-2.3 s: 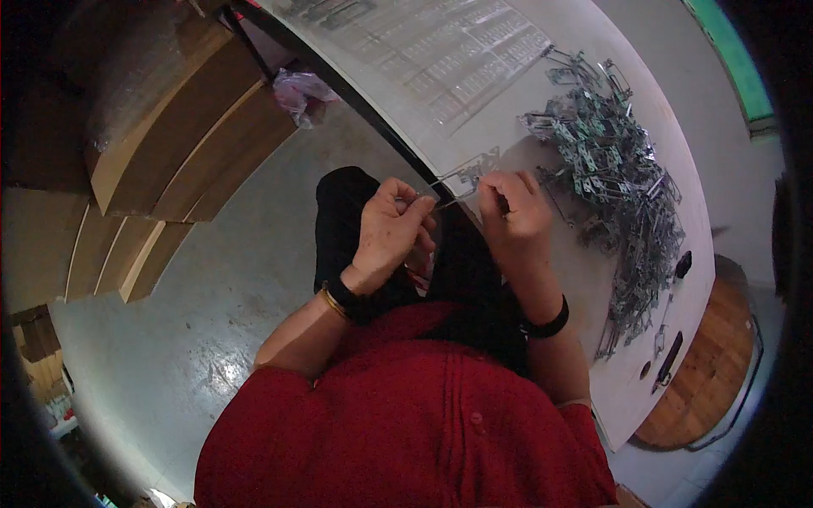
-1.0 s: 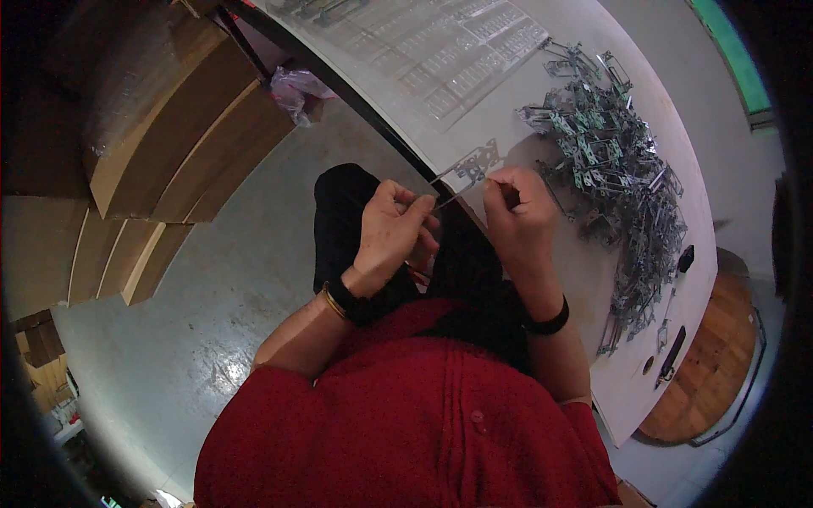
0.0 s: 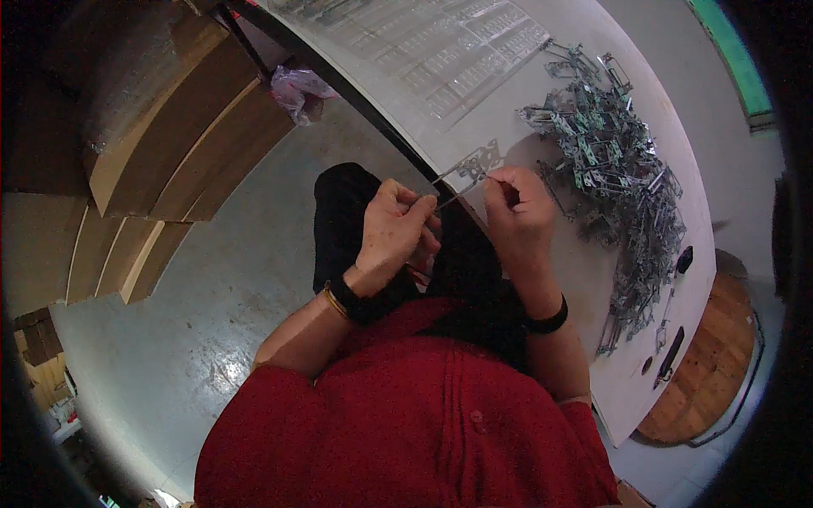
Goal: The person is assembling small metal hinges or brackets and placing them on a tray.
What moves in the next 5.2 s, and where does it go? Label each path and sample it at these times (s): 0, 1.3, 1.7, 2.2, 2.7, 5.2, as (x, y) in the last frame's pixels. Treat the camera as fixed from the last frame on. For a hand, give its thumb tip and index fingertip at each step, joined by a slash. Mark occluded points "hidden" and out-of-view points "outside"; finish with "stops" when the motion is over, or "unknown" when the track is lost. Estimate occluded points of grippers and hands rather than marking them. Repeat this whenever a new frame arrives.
metal hinge bracket: (453, 180) (453, 181) (453, 180) (452, 180) hidden (479, 198)
thin metal pin tool: (489, 178) (483, 185) (491, 181) (488, 179) (487, 178) (519, 170)
right hand: (494, 183)/(496, 181) (494, 191)/(495, 186) (501, 186)/(502, 183) (499, 187)/(500, 183) (499, 185)/(499, 182) (519, 177)/(521, 172)

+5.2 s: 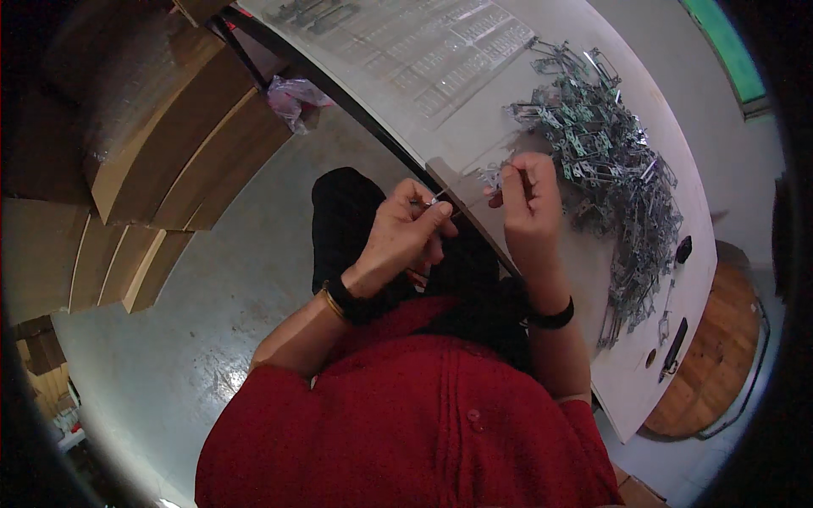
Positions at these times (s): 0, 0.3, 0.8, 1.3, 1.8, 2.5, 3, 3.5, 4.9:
metal hinge bracket: (469, 193) (475, 193) (479, 191) (449, 197) (463, 168) (458, 164) (460, 194) (465, 184) (458, 175)
thin metal pin tool: (506, 164) (512, 162) (508, 164) (505, 167) (501, 170) (495, 174) (498, 179) (507, 175) (500, 171)
left hand: (445, 205)/(432, 204) (459, 213)/(435, 206) (477, 203)/(477, 182) (453, 177)/(449, 172) (449, 141)/(448, 140) (432, 146)/(431, 148) (438, 184)/(430, 178) (439, 180)/(427, 177) (440, 183)/(428, 189)
right hand: (507, 170)/(508, 166) (511, 171)/(514, 167) (499, 182)/(501, 172) (510, 179)/(516, 173) (504, 178)/(505, 173) (505, 178)/(503, 177) (505, 179)/(506, 180) (518, 179)/(520, 178) (510, 182)/(510, 174)

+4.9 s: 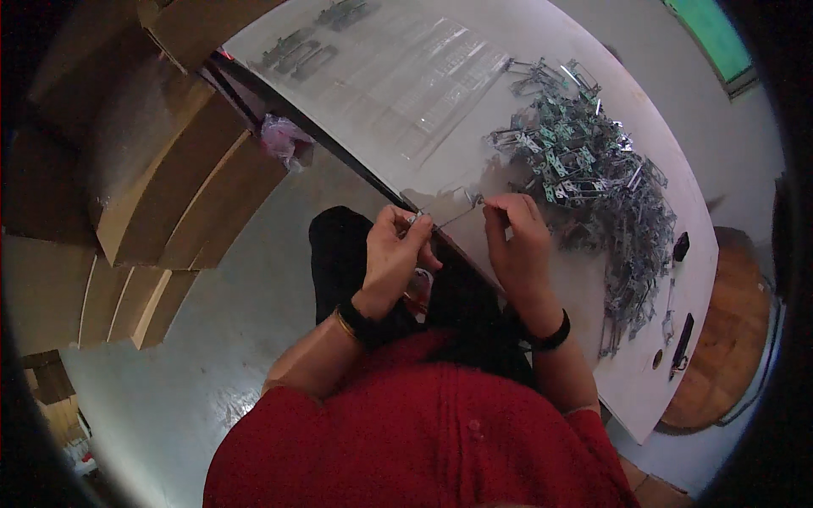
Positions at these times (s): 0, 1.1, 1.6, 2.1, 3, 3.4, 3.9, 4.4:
right hand: (494, 211)/(493, 204) (497, 197)/(498, 193) (497, 194)/(498, 189) (496, 195)/(496, 192) (503, 201)/(505, 196) (492, 204)/(494, 200) (490, 206)/(493, 204) (495, 210)/(497, 208)

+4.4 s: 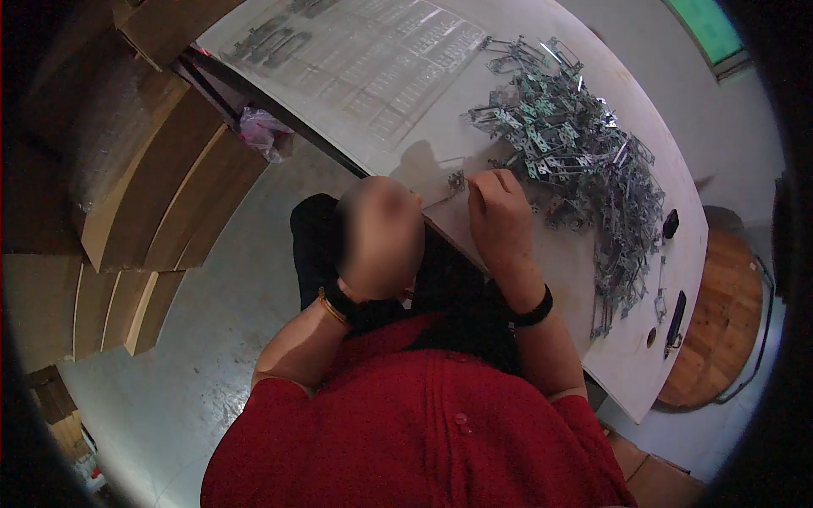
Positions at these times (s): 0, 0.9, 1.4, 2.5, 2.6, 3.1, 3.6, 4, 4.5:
left hand: (418, 195)/(405, 202) (416, 195)/(403, 203) (416, 194)/(403, 202) (415, 195)/(402, 202) (416, 195)/(403, 202) (403, 197)/(390, 204) (404, 214)/(388, 220) stops

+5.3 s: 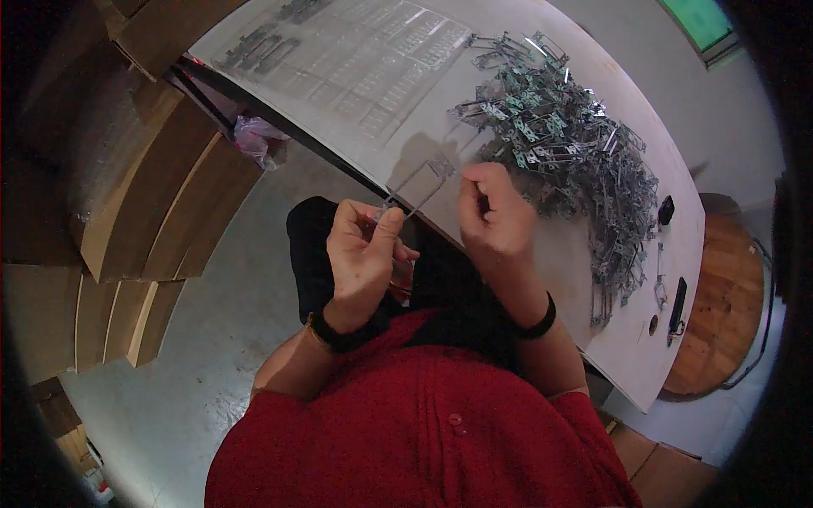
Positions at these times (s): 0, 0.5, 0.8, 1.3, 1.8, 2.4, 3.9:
metal hinge bracket: (415, 188) (413, 192) (414, 192) (421, 193) (425, 200) (428, 204) (426, 170)
thin metal pin tool: (460, 174) (452, 179) (457, 179) (467, 177) (464, 181) (465, 187) (496, 226)
left hand: (396, 211)/(382, 218) (393, 213)/(381, 220) (391, 210)/(381, 216) (393, 212)/(379, 216) (400, 217)/(384, 222) (402, 221)/(389, 224) (410, 180)/(405, 165)
right hand: (470, 187)/(471, 178) (461, 186)/(463, 179) (465, 187)/(465, 182) (473, 187)/(476, 180) (476, 190)/(477, 184) (478, 198)/(479, 195) (506, 237)/(505, 233)

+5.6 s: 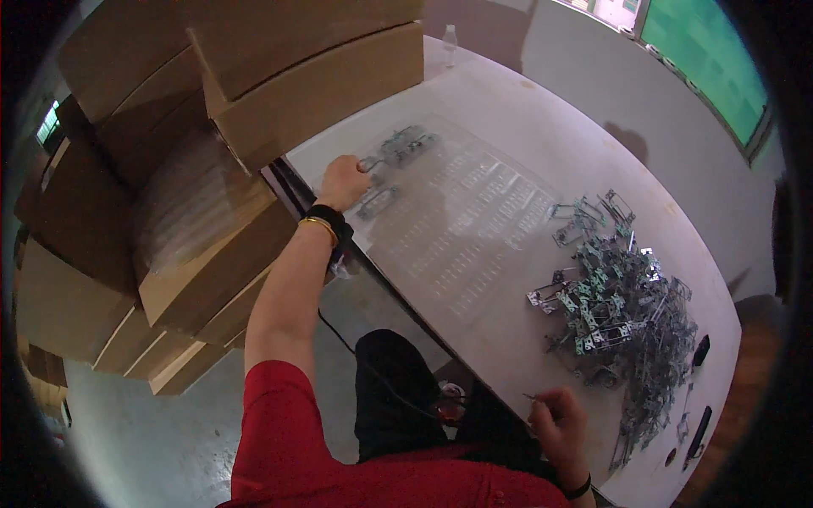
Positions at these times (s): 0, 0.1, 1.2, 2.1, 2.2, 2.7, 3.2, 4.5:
metal hinge bracket: (370, 164) (369, 163) (368, 168) (369, 170) (372, 180) stops
thin metal pin tool: (530, 396) (531, 396) (530, 396) (526, 399) (527, 398) (522, 408) (534, 426) (534, 425)
left hand: (364, 179)/(360, 178) (362, 180)/(358, 180) (354, 172)/(352, 170) (343, 188)/(350, 176) (347, 190)/(353, 177) (399, 180)/(397, 175) (569, 281)/(563, 274) (599, 260)/(598, 263)
right hand: (539, 405)/(540, 401) (539, 406)/(541, 402) (537, 406)/(538, 403) (534, 409)/(537, 402) (534, 411)/(537, 402) (530, 421)/(533, 411) (541, 435)/(544, 428) (539, 437)/(541, 428)

